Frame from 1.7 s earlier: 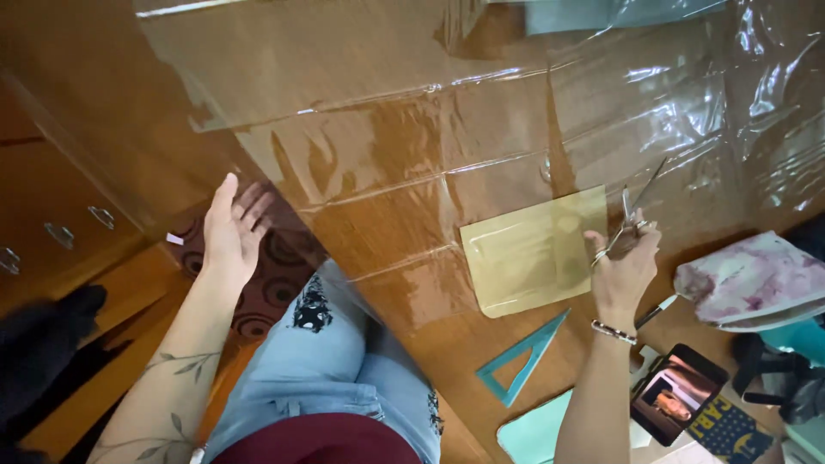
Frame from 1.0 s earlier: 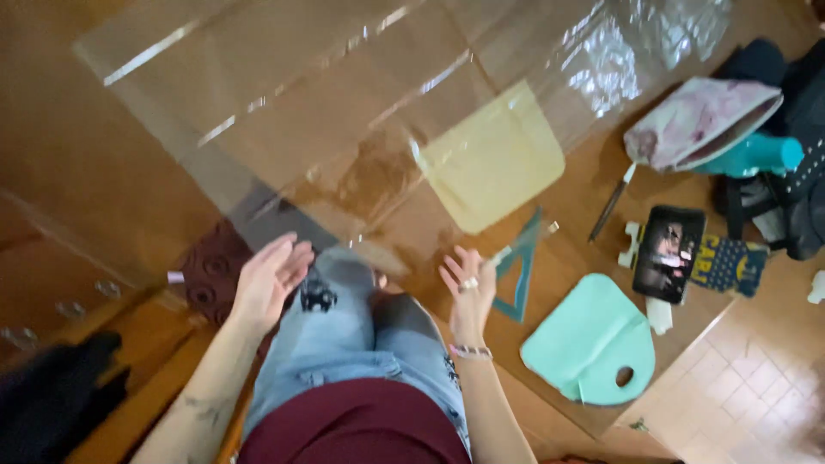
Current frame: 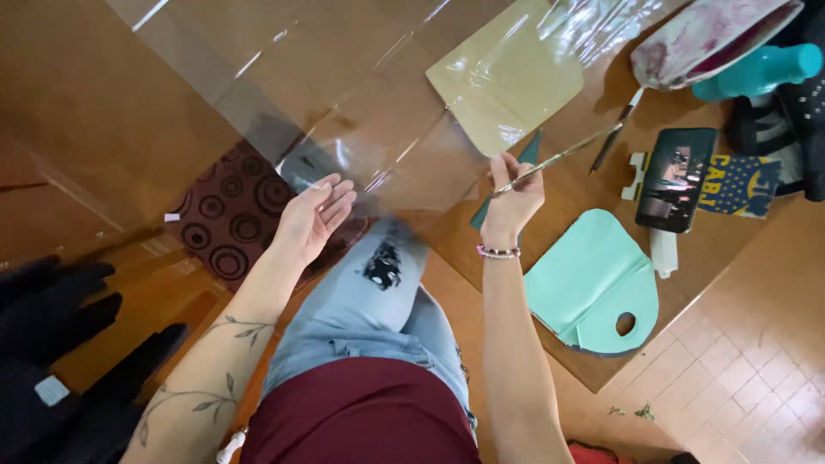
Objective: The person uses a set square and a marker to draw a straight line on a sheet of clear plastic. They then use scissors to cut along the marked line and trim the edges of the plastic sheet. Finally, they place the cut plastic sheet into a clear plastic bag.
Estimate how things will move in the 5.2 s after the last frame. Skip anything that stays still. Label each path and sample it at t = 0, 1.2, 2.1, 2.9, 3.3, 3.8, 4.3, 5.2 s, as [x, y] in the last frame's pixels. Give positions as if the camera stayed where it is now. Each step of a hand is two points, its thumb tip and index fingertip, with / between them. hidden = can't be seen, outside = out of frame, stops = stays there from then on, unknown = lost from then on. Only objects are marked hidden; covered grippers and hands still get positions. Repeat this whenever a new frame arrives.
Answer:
metal scissors: [541, 168] [450, 155] [130, 197] [114, 222] [121, 222] [128, 222] [123, 219] [124, 207]
large clear plastic sheet: [380, 90] [380, 57] [269, 125] [170, 163] [170, 161] [172, 163] [176, 162] [184, 157]
left hand: [328, 184]/[335, 177] [188, 81]/[205, 91] [187, 130]/[206, 139] [114, 170]/[145, 183] [116, 168]/[147, 181] [119, 170]/[148, 181] [120, 168]/[149, 180] [111, 168]/[139, 176]
right hand: [496, 157]/[513, 175] [420, 143]/[440, 159] [50, 200]/[86, 211] [49, 228]/[76, 245] [56, 225]/[81, 245] [63, 225]/[86, 244] [70, 216]/[77, 239] [69, 203]/[80, 227]

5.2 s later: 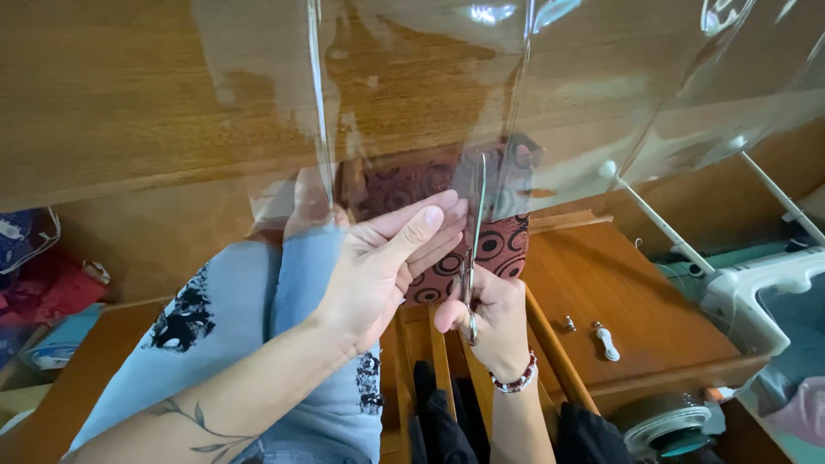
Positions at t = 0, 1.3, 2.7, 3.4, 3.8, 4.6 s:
metal scissors: [473, 251] [474, 219] [462, 176] [460, 159] [459, 149] [457, 118]
large clear plastic sheet: [496, 103] [500, 73] [493, 52] [495, 32] [494, 28] [511, 19]
left hand: [432, 221]/[451, 198] [427, 227]/[449, 208] [410, 233]/[428, 224] [407, 239]/[427, 229] [414, 244]/[430, 238] [411, 258]/[426, 254]
right hand: [437, 308]/[454, 315] [438, 291]/[461, 293] [421, 254]/[444, 260] [418, 239]/[441, 255] [405, 222]/[434, 253] [417, 203]/[437, 226]

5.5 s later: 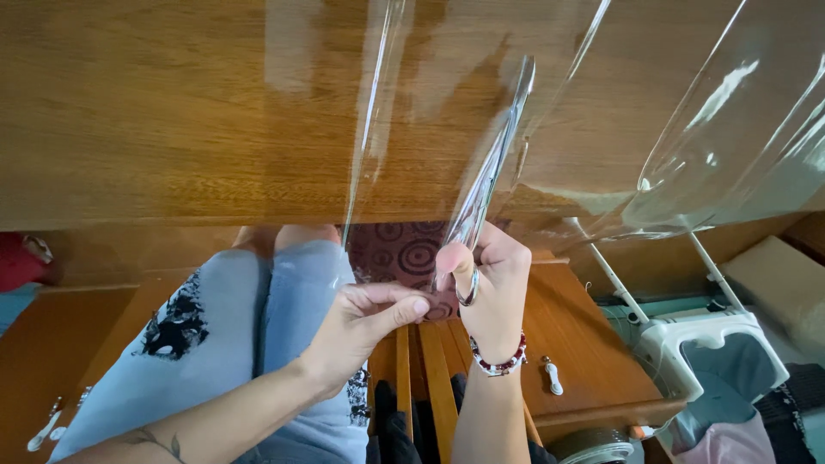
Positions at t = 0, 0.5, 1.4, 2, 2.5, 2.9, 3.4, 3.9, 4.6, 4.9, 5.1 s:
metal scissors: [487, 187] [484, 186] [515, 254] [464, 224] [454, 84] [455, 66] [438, 82] [433, 76] [436, 62] [444, 49] [445, 40]
large clear plastic sheet: [535, 122] [533, 127] [633, 63] outside outside outside outside outside outside outside outside
left hand: [424, 308]/[435, 303] [423, 308]/[435, 303] [433, 327]/[463, 227] outside outside outside outside outside outside outside outside
right hand: [454, 248]/[447, 279] [443, 235]/[433, 265] [490, 332]/[445, 315] [439, 272]/[383, 305] [427, 116]/[347, 148] [416, 63]/[342, 120] [391, 54]/[325, 118] [372, 36]/[319, 100] outside/[317, 81] outside/[313, 45] outside/[303, 50]

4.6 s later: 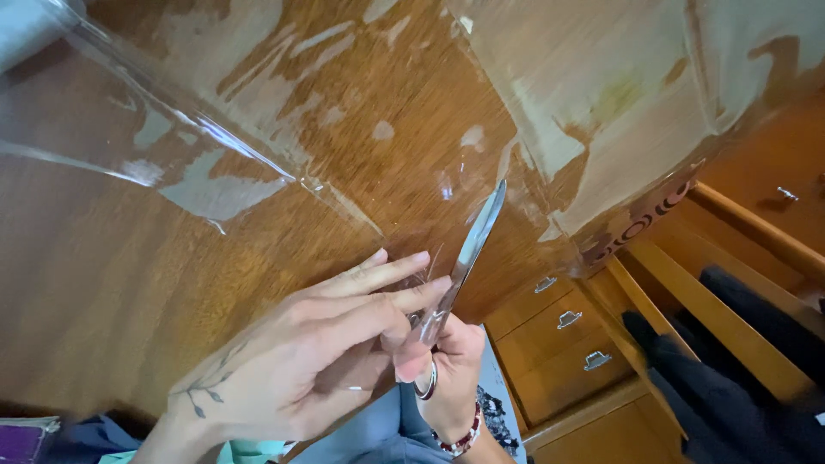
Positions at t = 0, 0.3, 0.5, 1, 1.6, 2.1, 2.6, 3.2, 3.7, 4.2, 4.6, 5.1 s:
metal scissors: [456, 284] [454, 277] [451, 277] [444, 273] [433, 269] [431, 264] [428, 260] [435, 251] [456, 270] [573, 246] [553, 234] [550, 228]
large clear plastic sheet: [483, 122] [485, 122] [491, 125] [506, 123] [507, 123] [518, 121] [516, 119] [517, 114] [525, 120] [487, 103] [495, 73] [491, 103]
left hand: [379, 362]/[405, 360] [373, 350]/[378, 363] [387, 362]/[440, 292] [331, 317]/[330, 303] [331, 320]/[314, 312] [341, 329]/[361, 291] [328, 330]/[349, 295] [322, 322]/[336, 297] [317, 333]/[321, 305] [380, 406]/[369, 338] [443, 409]/[421, 370] [432, 410]/[419, 384]
right hand: [408, 347]/[412, 353] [400, 345]/[397, 349] [407, 350]/[397, 361] [409, 348]/[388, 358] [394, 337]/[362, 373] [392, 329]/[360, 355] [387, 323]/[343, 359] [392, 308]/[350, 345] [402, 350]/[407, 346] [598, 324]/[608, 323] [538, 321]/[585, 300] [574, 325]/[568, 296]

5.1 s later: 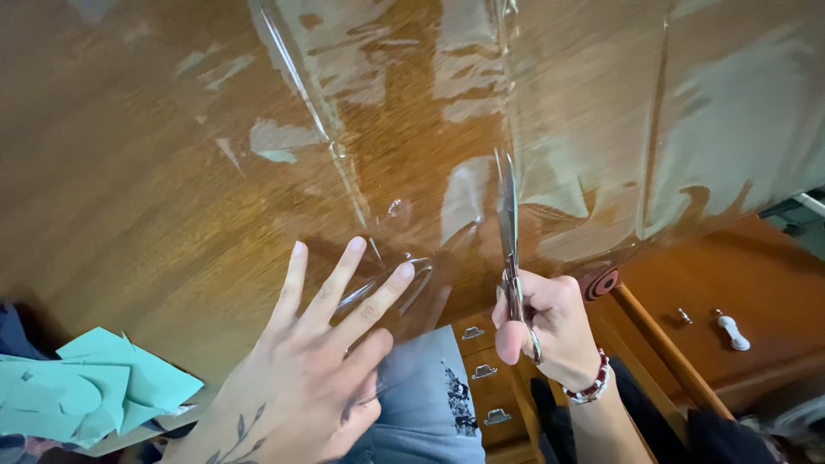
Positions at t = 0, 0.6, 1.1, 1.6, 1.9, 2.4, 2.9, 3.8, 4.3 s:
metal scissors: [513, 264] [513, 259] [513, 258] [512, 254] [513, 257] [519, 269] [574, 319] [577, 296] [549, 269]
large clear plastic sheet: [509, 148] [507, 159] [503, 163] [495, 158] [488, 157] [535, 118] outside [645, 24] [609, 55]
yellow paper template: hidden hidden hidden hidden hidden outside outside outside [537, 61]
left hand: [371, 387]/[367, 361] outside/[394, 308] outside/[395, 304] outside/[389, 299] [354, 313]/[322, 260] [280, 223]/[273, 174] outside [443, 210]/[508, 149] [314, 184]/[311, 173]
right hand: [512, 343]/[508, 327] [508, 339]/[505, 326] [500, 336]/[504, 325] [495, 337]/[504, 323] [483, 323]/[505, 332] [502, 345]/[514, 335] [541, 375]/[552, 358] [582, 394]/[554, 354] [524, 328]/[541, 333]

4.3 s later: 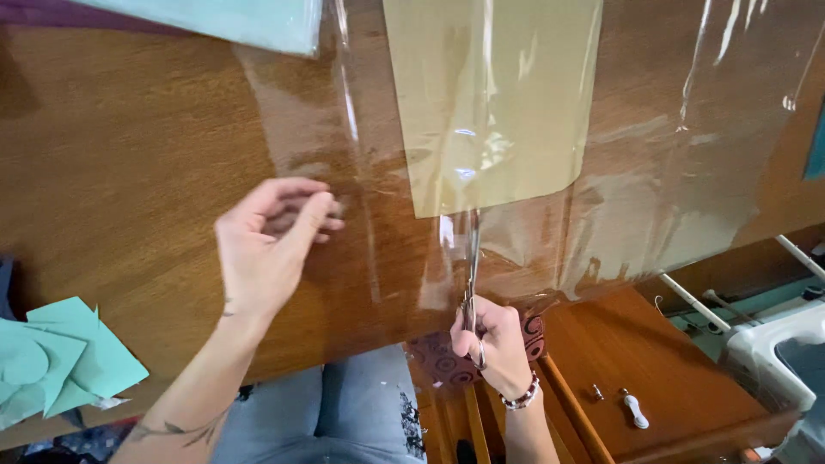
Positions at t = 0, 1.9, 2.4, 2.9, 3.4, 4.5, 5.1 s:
metal scissors: [472, 294] [468, 268] [472, 301] [474, 296] [468, 273] stops
large clear plastic sheet: [509, 161] [475, 203] [465, 205] [438, 208] stops
right hand: [449, 335]/[460, 342] [459, 312]/[452, 319] [466, 351]/[456, 340] [471, 343]/[459, 336] [462, 326]/[458, 325] [448, 327]/[457, 322] [443, 327]/[456, 324]

